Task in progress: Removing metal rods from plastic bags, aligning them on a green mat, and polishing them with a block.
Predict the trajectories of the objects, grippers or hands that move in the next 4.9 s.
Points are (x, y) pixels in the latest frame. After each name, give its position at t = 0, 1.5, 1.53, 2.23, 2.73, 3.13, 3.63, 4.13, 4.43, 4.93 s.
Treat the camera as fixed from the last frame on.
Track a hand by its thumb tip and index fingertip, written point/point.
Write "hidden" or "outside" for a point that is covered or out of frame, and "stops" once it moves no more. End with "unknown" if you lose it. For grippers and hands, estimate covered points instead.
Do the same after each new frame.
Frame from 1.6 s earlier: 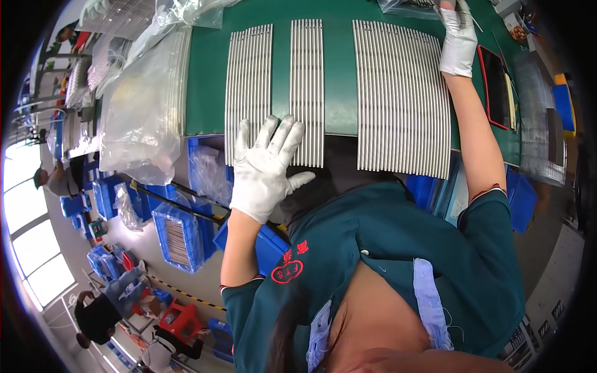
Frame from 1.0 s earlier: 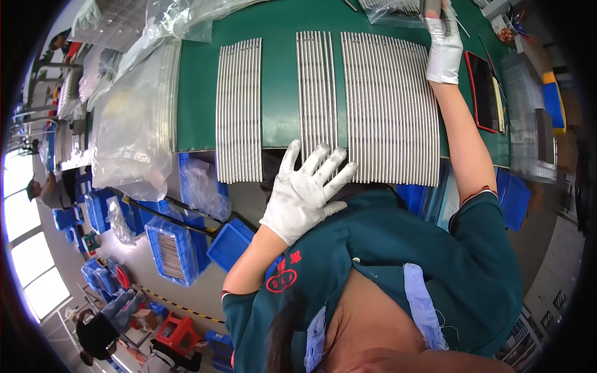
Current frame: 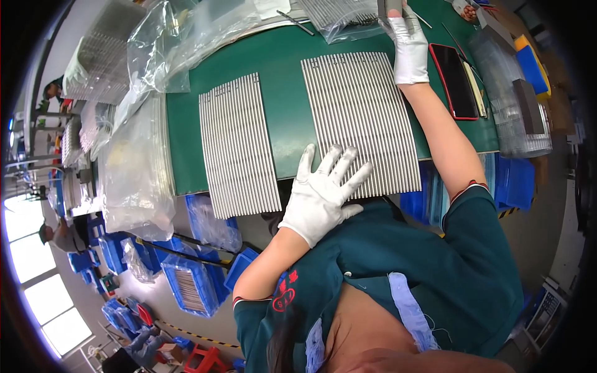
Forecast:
row of silver metal rods: (322, 126) (303, 134) (303, 135) (299, 135) (350, 132) (323, 134) (287, 137) (290, 134) (291, 133) (294, 131)
left hand: (358, 208)/(367, 164) (299, 141)/(295, 104) (302, 141)/(297, 103) (309, 147)/(299, 102) (373, 139)/(377, 99) unknown
right hand: (389, 13)/outside (402, 6)/(401, 0) (401, 5)/outside (395, 5)/outside (393, 3)/outside (396, 5)/outside (394, 7)/(386, 1) (392, 8)/(384, 3) (392, 10)/(385, 4) (407, 7)/outside

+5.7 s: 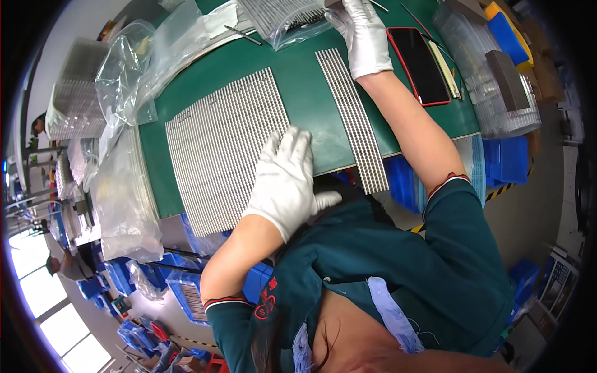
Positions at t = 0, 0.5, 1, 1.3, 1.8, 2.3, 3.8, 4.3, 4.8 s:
gray sanding block: (334, 4) (336, 1) outside outside outside (343, 2) hidden hidden hidden
left hand: (333, 197)/(304, 146) (352, 229)/(345, 180) (379, 195)/(386, 137) (350, 207)/(347, 146) (367, 202)/(369, 143) (331, 212)/(322, 155) (329, 144)/(326, 99) (342, 160)/(336, 106) (346, 212)/(353, 163)

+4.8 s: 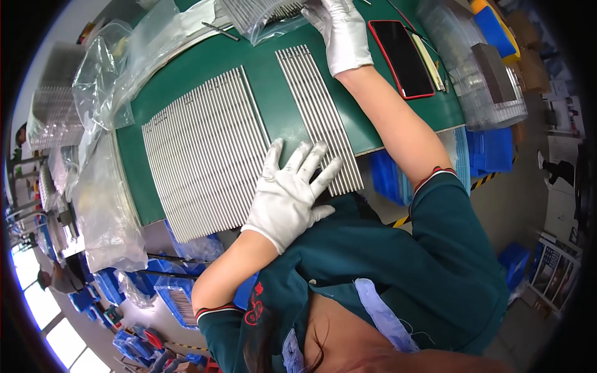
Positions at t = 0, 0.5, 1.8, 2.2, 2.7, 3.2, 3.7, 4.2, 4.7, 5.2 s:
row of silver metal rods: (233, 147) (235, 147) (226, 150) (253, 140) (247, 137) (243, 145) (258, 139) (283, 129) (291, 131) (248, 147)
left hand: (330, 209)/(336, 159) (341, 206)/(353, 157) (329, 210)/(326, 156) (309, 215)/(302, 163) (319, 213)/(320, 164) (300, 217)/(296, 171) (305, 187)/(296, 130) (326, 121)/(310, 74) (222, 142)/(200, 102) (285, 118)/(273, 80)
right hand: outside outside (303, 5)/outside (304, 5)/outside (284, 12)/outside (295, 5)/outside (295, 4)/outside outside (298, 1)/outside outside

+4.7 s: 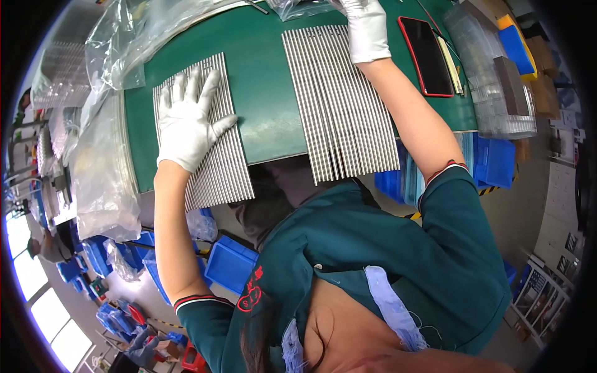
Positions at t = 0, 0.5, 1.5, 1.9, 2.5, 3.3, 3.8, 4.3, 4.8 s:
row of silver metal rods: (308, 110) (261, 121) (253, 118) (276, 112) (282, 111) (271, 114) (274, 112) (286, 108) (289, 107)
left hand: (235, 112)/(218, 69) (305, 95)/(297, 56) (224, 119)/(199, 77) (308, 194)/(297, 136) (245, 193)/(205, 147) (215, 181)/(170, 152) (228, 154)/(187, 122) (234, 125)/(205, 111) (276, 177)/(236, 134)
right hand: outside outside outside outside outside outside outside (304, 5)/outside outside

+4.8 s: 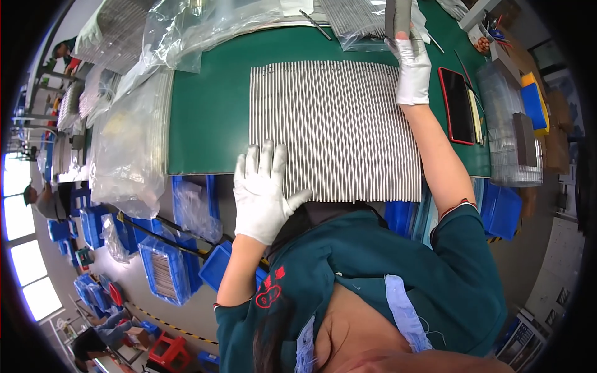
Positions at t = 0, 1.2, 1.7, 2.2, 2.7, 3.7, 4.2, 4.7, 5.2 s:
gray sanding block: (397, 17) (400, 17) (399, 17) (400, 18) (398, 18) (400, 19) (401, 20) (416, 20) (430, 19)
left hand: (307, 191)/(279, 144) (301, 210)/(286, 154) (299, 211)/(288, 154) (280, 209)/(259, 151) (296, 208)/(274, 150) unknown

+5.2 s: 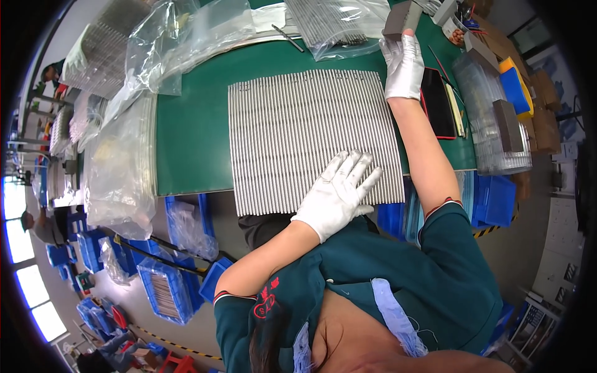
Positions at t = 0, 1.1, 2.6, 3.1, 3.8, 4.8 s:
left hand: (371, 208)/(375, 166) (337, 213)/(334, 160) (296, 216)/(279, 164) (269, 222)/(236, 175) (285, 218)/(263, 166) (292, 218)/(276, 164)

